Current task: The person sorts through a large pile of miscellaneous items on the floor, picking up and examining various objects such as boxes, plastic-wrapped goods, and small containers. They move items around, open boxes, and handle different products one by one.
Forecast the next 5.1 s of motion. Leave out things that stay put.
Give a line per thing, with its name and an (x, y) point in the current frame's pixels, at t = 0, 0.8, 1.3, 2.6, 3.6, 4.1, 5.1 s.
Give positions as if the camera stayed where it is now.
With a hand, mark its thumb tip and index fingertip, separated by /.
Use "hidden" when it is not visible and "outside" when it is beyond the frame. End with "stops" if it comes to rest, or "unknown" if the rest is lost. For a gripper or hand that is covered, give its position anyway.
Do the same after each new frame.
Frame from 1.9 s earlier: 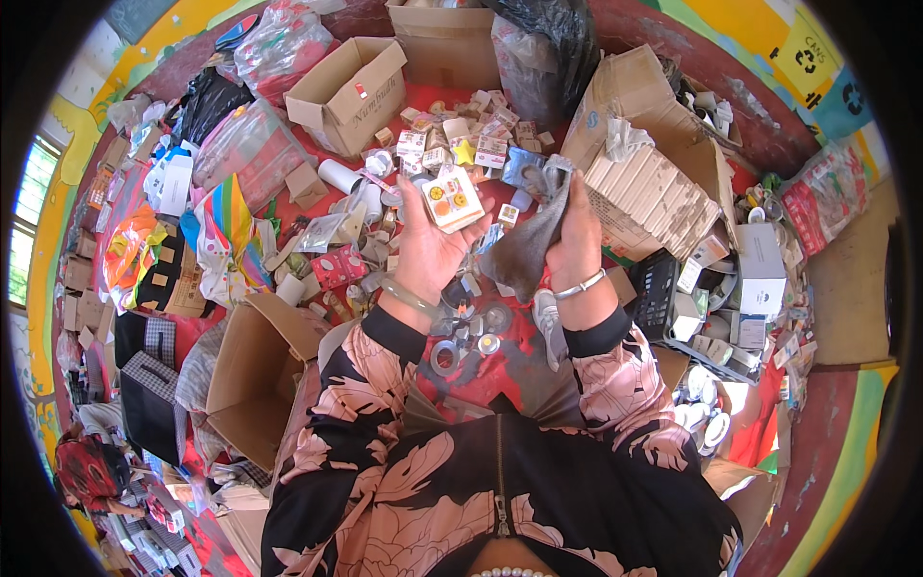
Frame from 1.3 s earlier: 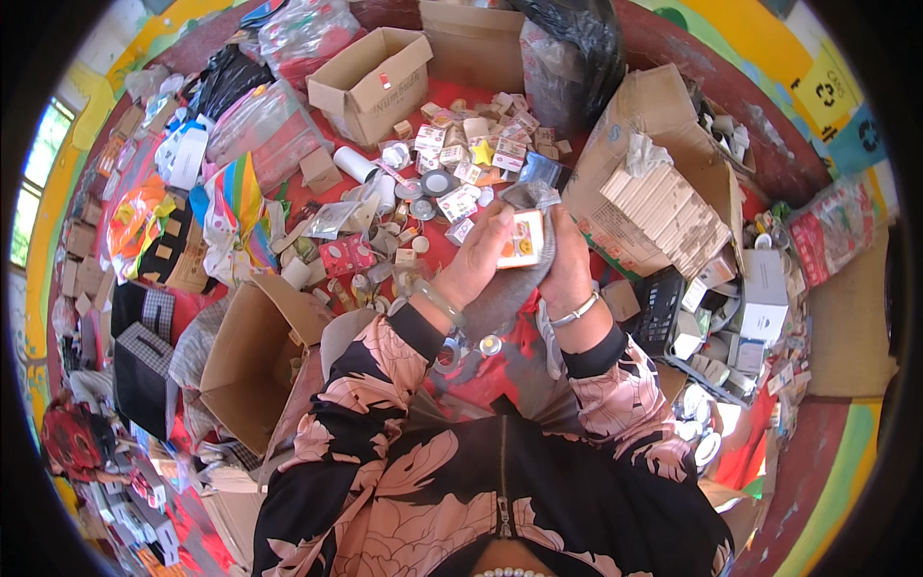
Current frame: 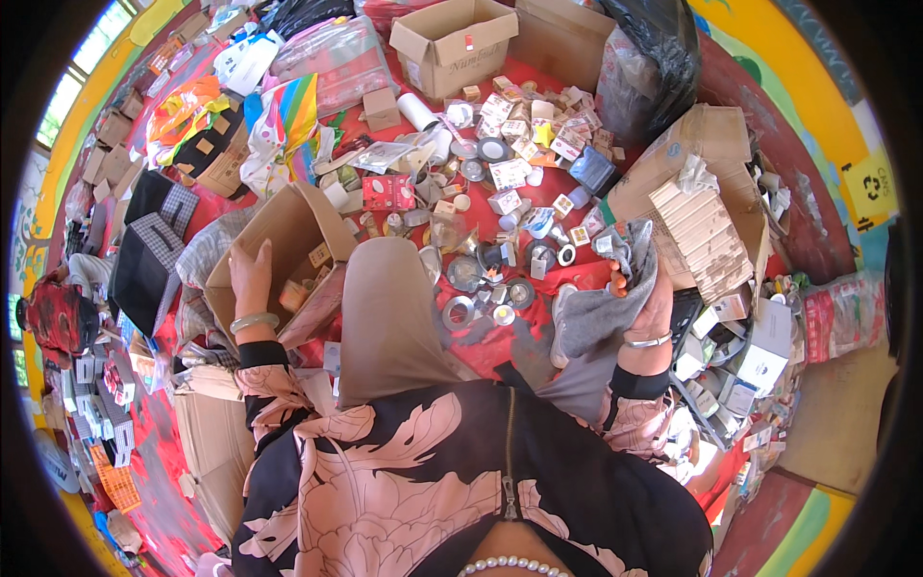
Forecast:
grey wiping cloth: (606, 300) (564, 287) (584, 285) (565, 158) (658, 178) (630, 176) (625, 173)
white product box with colorful print: (509, 173) (509, 173) (511, 188) hidden (585, 183) (592, 215) (579, 181)
left hand: (267, 242)/(243, 239) (504, 179)/(493, 165) (506, 193)/(499, 173) (533, 147)/(558, 141) (580, 196)/(577, 153) (586, 239)/(594, 177) (554, 154)/(574, 160)
right hand: (650, 246)/(624, 238) (593, 307)/(581, 278) (602, 311)/(594, 284) (547, 188)/(580, 136) (678, 186)/(652, 161) (627, 172)/(620, 164) (614, 176)/(618, 163)

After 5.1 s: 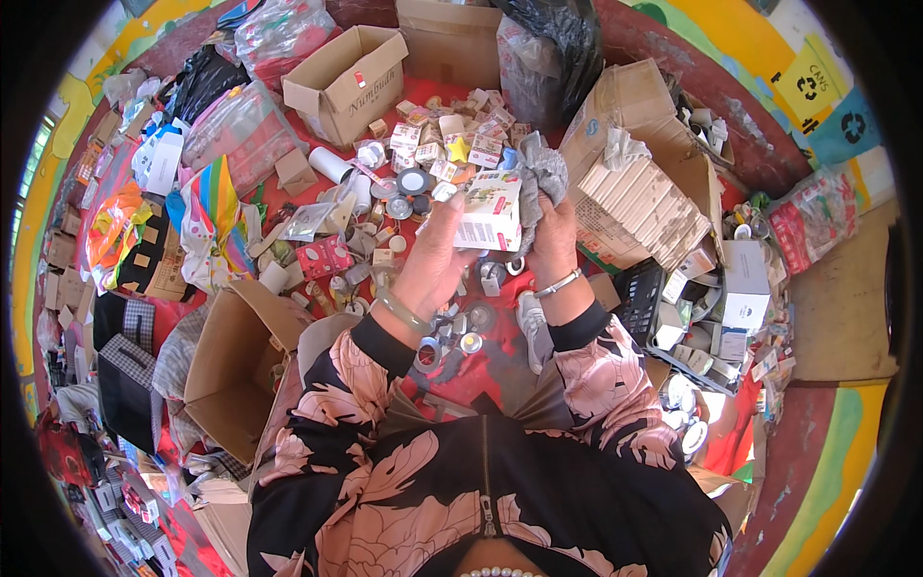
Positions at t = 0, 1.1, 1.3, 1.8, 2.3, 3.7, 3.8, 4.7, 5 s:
grey wiping cloth: (541, 180) (559, 180) (497, 220) (531, 184) (448, 256) (532, 197) (539, 196) (515, 211) (527, 197)
white product box with colorful print: (490, 213) (494, 217) (495, 224) (496, 242) (447, 208) (497, 229) (497, 229) (483, 236) (485, 231)
left hand: (453, 196)/(480, 189) (485, 243)/(467, 182) (459, 204)/(470, 175) (500, 234)/(507, 209) (421, 216)/(456, 204) (483, 245)/(479, 206) (482, 243)/(477, 205) (465, 241)/(482, 208) (482, 244)/(478, 207)
right hand: (530, 188)/(531, 171) (558, 175)/(554, 167) (493, 223)/(504, 176) (537, 195)/(541, 180) (462, 228)/(467, 193) (544, 203)/(545, 182) (547, 201)/(550, 179) (521, 219)/(539, 194) (529, 206)/(543, 188)

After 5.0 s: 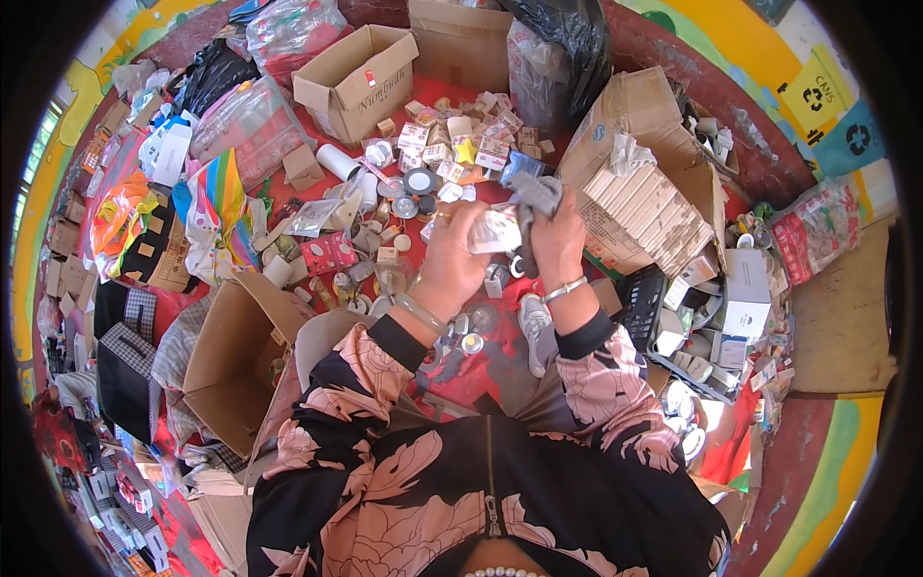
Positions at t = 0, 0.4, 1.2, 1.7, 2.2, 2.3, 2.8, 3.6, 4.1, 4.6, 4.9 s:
grey wiping cloth: (535, 199) (567, 198) (547, 189) (484, 220) (544, 214) (534, 220) (517, 256) (641, 196) (536, 286) (499, 318) (502, 319)
white product box with colorful print: (493, 231) (483, 207) (497, 212) (457, 194) (413, 175) (330, 188) (241, 367) hidden hidden hidden hidden
crumpled off-white rag: (629, 154) (629, 154) (629, 154) (629, 154) (629, 154) (629, 154) (629, 154) (627, 156) (469, 280) (484, 308) (503, 290)
left hand: (489, 243)/(487, 207) (485, 227)/(466, 192) (470, 207)/(486, 203) (467, 213)/(491, 219) (367, 193)/(396, 182) (294, 218)/(317, 199) (231, 373)/(214, 372) (420, 320)/(417, 321) (456, 255)/(493, 258) (489, 289)/(501, 284) (507, 296)/(513, 297)
right hand: (537, 208)/(551, 190) (572, 184)/(577, 174) (547, 191)/(550, 174) (500, 216)/(508, 177) (547, 202)/(561, 171) (543, 209)/(553, 173) (521, 213)/(506, 207) (647, 166)/(651, 147) (482, 308)/(476, 268) (708, 211)/(722, 222) (695, 225)/(701, 226)

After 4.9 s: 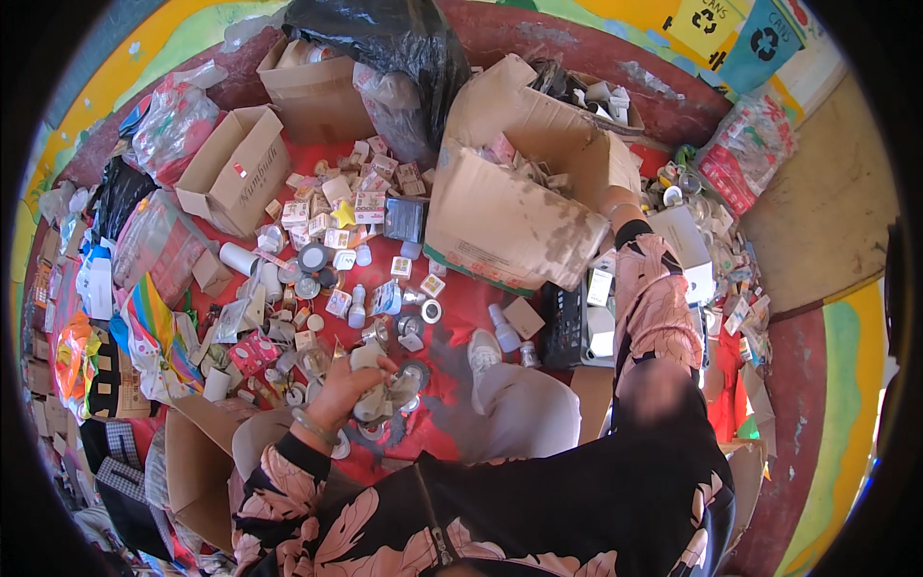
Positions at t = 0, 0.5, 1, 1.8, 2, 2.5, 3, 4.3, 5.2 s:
crumpled off-white rag: (369, 375) hidden hidden (365, 375) (368, 376) (339, 351) (305, 318) hidden hidden
large cardboard carton with green stripe and red print: (526, 180) (494, 202) (496, 239) (465, 261) (467, 257) (454, 248) (416, 207) (340, 268) (325, 220)
left hand: (383, 374)/(392, 371) (464, 279)/(469, 260) (429, 356)/(438, 337) (363, 357)/(357, 349) (365, 354)/(370, 351) (385, 333)/(387, 334) (312, 288)/(319, 289) (197, 352)/(202, 345) (179, 337)/(183, 328)
right hand: (596, 204)/(605, 202) (511, 284)/(515, 292) (595, 163)/(620, 137) (580, 158)/(589, 149) (576, 131)/(588, 122) (447, 147)/(460, 137) (329, 267)/(341, 258) (455, 227)/(454, 224) (520, 130)/(508, 131)

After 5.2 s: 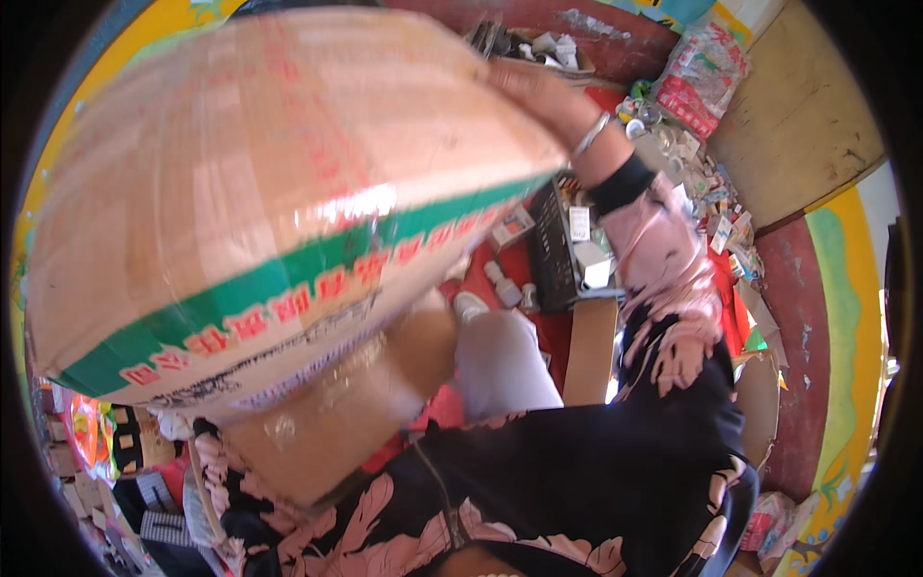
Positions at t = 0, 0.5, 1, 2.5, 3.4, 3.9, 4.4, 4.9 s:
grey wiping cloth: hidden hidden hidden (348, 359) (368, 351) (366, 354) (361, 358) (360, 364)
crumpled off-white rag: hidden hidden hidden (313, 359) (342, 354) (340, 357) (338, 365) (340, 368)
large cardboard carton with green stripe and red print: (296, 216) (203, 279) (285, 256) (486, 105) (577, 82) (537, 81) (541, 92) (519, 87)
left hand: (183, 370)/(184, 360) (141, 380)/(140, 356) (44, 293)/(54, 232) (301, 320)/(307, 324) (334, 316)/(339, 319) (333, 317)/(340, 322) (329, 325)/(333, 329) (332, 330)/(337, 334)
right hand: (462, 84)/(450, 90) outside (545, 116)/(523, 115) (522, 45)/(515, 48) (649, 124)/(626, 113) (587, 156)/(574, 152) (654, 137)/(642, 133) (634, 104)/(627, 97)

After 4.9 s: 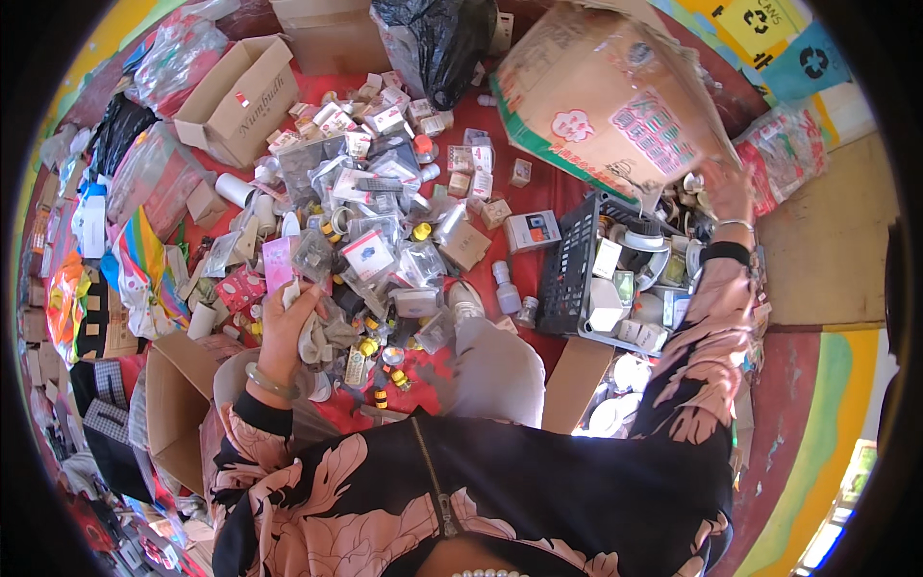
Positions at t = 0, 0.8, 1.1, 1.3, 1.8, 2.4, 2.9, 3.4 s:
grey wiping cloth: (332, 335) (338, 304) (321, 277) (312, 266) (322, 261) (317, 286) (308, 273) (308, 269)
crumpled off-white rag: (309, 332) (315, 299) (299, 273) (289, 263) (299, 259) (298, 285) (283, 272) (283, 270)
large cardboard carton with green stripe and red print: (613, 104) (560, 130) (557, 112) (544, 116) (537, 124) (543, 122) (548, 114) (556, 112)
white box with black and orange picture: (532, 231) (531, 238) (535, 244) (537, 249) (542, 259) stops
small white and pink box: (482, 185) (482, 185) (482, 185) (482, 185) (444, 209) stops
left hand: (315, 289)/(319, 294) (332, 267)/(335, 272) (311, 250)/(314, 257) (300, 244)/(303, 251) (307, 237)/(310, 244) (304, 260)/(307, 264) (292, 252)/(294, 259) (290, 251)/(292, 258)
right hand: (723, 174)/(719, 163) (510, 197)/(519, 184) (510, 172)/(519, 163) (503, 165)/(512, 157) (440, 203)/(438, 205) (499, 177)/(505, 179) (496, 162)/(505, 163) (456, 174)/(457, 173)

